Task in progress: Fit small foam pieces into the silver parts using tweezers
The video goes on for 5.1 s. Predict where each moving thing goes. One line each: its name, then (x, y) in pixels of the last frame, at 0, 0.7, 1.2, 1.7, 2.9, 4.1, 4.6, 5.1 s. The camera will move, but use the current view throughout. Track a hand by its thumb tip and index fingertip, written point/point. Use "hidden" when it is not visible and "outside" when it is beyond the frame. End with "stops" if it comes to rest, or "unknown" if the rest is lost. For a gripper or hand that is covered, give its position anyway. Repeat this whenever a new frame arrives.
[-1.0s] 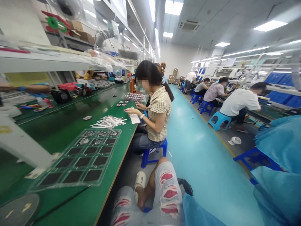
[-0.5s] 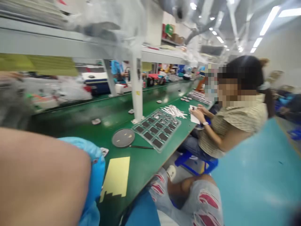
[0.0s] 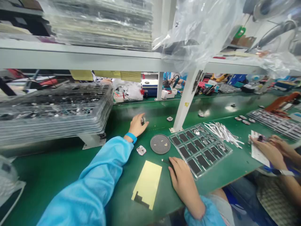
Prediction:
black tweezers: (170, 164) (175, 167) (184, 174) (170, 161) (165, 152) (171, 175) (168, 177) (168, 178)
small silver square part: (143, 120) (133, 138) (133, 141) stops
small silver square part: hidden hidden hidden hidden (139, 174) (148, 180) (148, 182) (145, 187)
left hand: (147, 122)/(144, 115) (138, 140)/(134, 134) unknown
right hand: (171, 168)/(169, 158) (174, 169)/(174, 166) (180, 176)/(175, 175) (167, 168)/(167, 170) (163, 156)/(163, 153) (163, 180)/(162, 178) (162, 180)/(161, 181) (159, 186)/(160, 183)

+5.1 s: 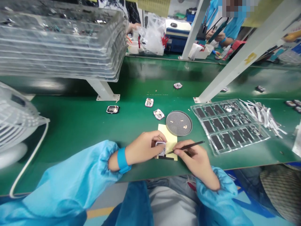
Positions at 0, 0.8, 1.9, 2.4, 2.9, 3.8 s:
black tweezers: (187, 147) (189, 148) (193, 155) (195, 156) (198, 154) (238, 105)
small silver square part: (160, 148) (161, 148) (165, 150) (167, 153) (168, 154) (163, 145)
left hand: (165, 146)/(166, 143) (163, 147)/(167, 143) (167, 152)/(172, 144) (172, 156)/(176, 148) (173, 155)/(177, 147) (170, 144)/(165, 141)
right hand: (176, 151)/(177, 149) (177, 149)/(179, 146) (177, 154)/(180, 151) (177, 154)/(180, 151) (178, 152)/(180, 150) (230, 109)/(233, 112)

